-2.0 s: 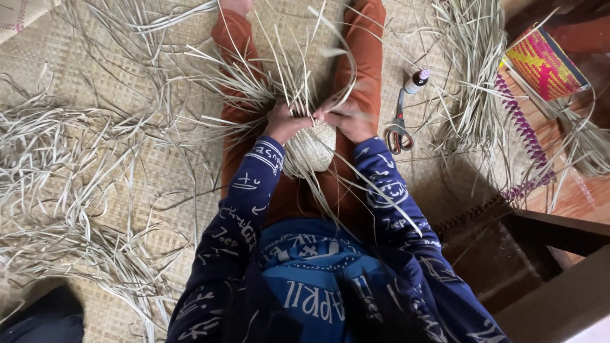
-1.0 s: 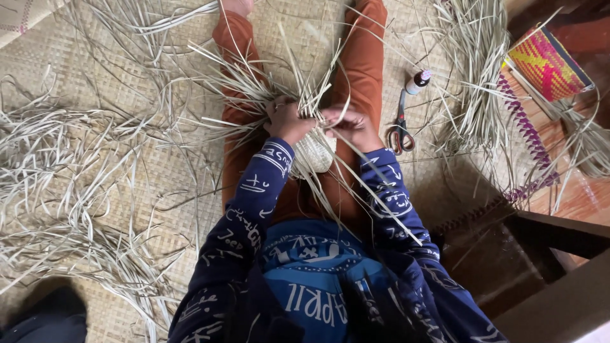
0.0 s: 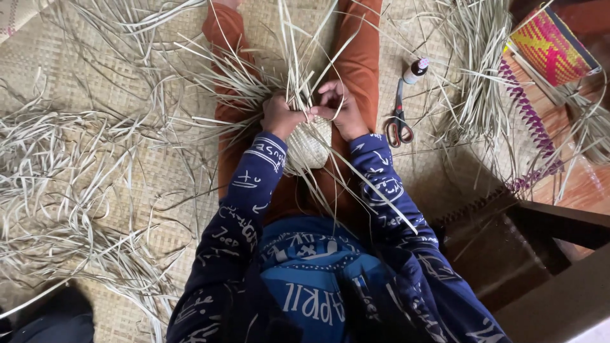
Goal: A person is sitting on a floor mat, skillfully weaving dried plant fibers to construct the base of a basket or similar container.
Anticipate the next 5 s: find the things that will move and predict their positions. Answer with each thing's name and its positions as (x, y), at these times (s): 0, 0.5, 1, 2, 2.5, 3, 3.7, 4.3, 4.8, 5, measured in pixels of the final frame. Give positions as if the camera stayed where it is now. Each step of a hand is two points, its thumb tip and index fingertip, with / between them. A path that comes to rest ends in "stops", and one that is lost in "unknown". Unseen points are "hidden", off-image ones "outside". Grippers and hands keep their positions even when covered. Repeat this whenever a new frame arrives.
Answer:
partly woven straw basket: (306, 139) (305, 138) (304, 139) (306, 127) (302, 139) (298, 139) (297, 142) (300, 134) (303, 126) (302, 125)
left hand: (311, 116)/(301, 107) (314, 111)/(294, 106) (306, 113)/(294, 108) (309, 106)/(280, 97) (306, 118)/(291, 118) (303, 116)/(291, 114) (297, 110)/(284, 113) (323, 135)/(322, 115) stops
right hand: (309, 113)/(315, 94) (313, 126)/(312, 114) (307, 124)/(307, 117) (340, 200)/(322, 185) (327, 118)/(323, 114) (306, 116)/(304, 110) (312, 134)/(313, 131) (367, 146)/(353, 163) (313, 99)/(314, 99) (328, 92)/(327, 93)

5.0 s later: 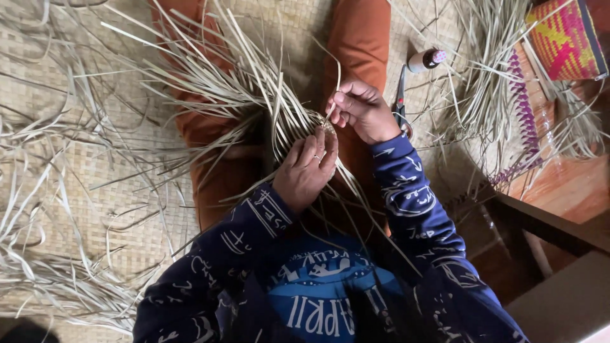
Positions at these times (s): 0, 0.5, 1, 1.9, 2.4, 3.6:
left hand: (334, 155)/(334, 132) (331, 155)/(334, 130) (332, 151)/(333, 129) (343, 157)/(340, 139) (342, 136)/(339, 133) (313, 134)/(280, 121)
right hand: (337, 95)/(336, 97) (368, 68)/(366, 79) (401, 98)/(388, 95) (327, 132)/(324, 133) (270, 209)/(262, 220) (336, 135)/(332, 118)

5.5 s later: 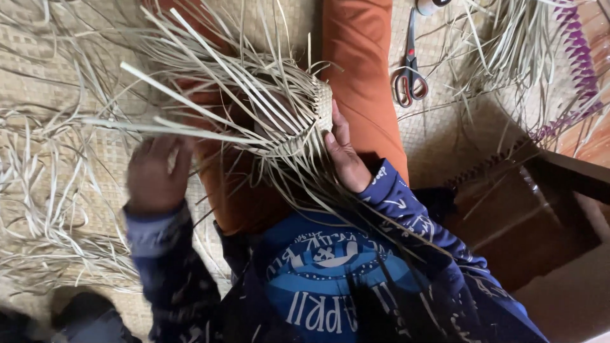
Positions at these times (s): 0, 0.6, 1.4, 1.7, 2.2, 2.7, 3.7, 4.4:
left hand: (195, 138)/(192, 138) (301, 128)/(304, 128) (303, 128)/(303, 124) (303, 122)/(302, 125) (307, 131)/(304, 132) (299, 118)/(303, 129) (307, 131)/(315, 125) (305, 136)/(313, 138)
right hand: (327, 137)/(329, 105) (321, 146)/(322, 109) (320, 133)/(321, 117) (314, 123)/(320, 115) (321, 127)/(324, 118) (322, 127)/(321, 118) (329, 137)/(323, 128) (336, 145)/(329, 135)

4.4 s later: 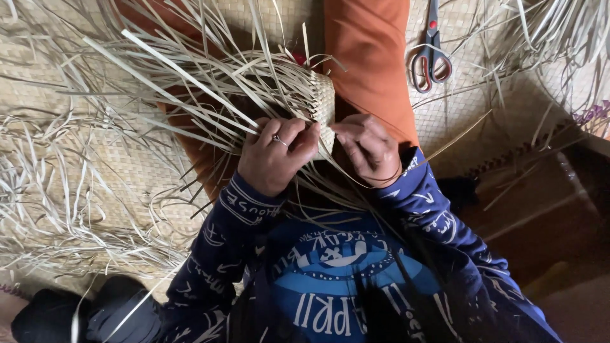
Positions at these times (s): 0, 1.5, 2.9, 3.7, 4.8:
left hand: (304, 129)/(313, 131) (315, 132)/(304, 139) (314, 126)/(315, 119) (318, 119)/(317, 126) (317, 116)/(316, 122)
right hand: (338, 139)/(330, 127) (331, 123)/(334, 118) (341, 148)/(330, 131) (337, 126)/(331, 126) (334, 124)/(335, 120)

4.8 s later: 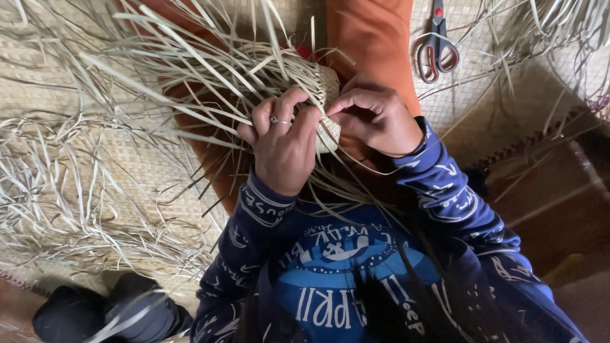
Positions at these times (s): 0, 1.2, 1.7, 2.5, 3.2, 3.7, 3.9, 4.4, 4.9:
left hand: (315, 110)/(315, 116) (314, 109)/(309, 111) (315, 110)/(309, 112) (308, 111)/(311, 121) (222, 189)/(190, 213) (282, 146)/(267, 140) (311, 123)/(306, 112) (322, 155)/(316, 147) (314, 146)/(310, 137)
right hand: (334, 118)/(335, 113) (323, 119)/(333, 101) (328, 147)/(326, 127) (348, 126)/(328, 118) (348, 121)/(328, 110) (358, 100)/(348, 93) (344, 108)/(328, 103) (330, 119)/(330, 115) (344, 108)/(343, 102)

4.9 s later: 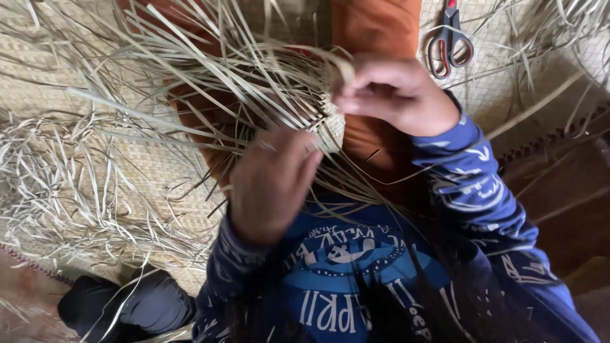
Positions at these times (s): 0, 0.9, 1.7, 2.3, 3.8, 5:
left hand: (315, 147)/(310, 139) (303, 111)/(302, 108) (312, 101)/(318, 111) (297, 42)/(304, 43) (311, 122)/(314, 111) (315, 113)/(317, 112)
right hand: (343, 108)/(342, 102) (346, 76)/(349, 71) (330, 124)/(333, 110) (335, 126)/(330, 116) (347, 115)/(341, 109) (354, 129)/(343, 123)

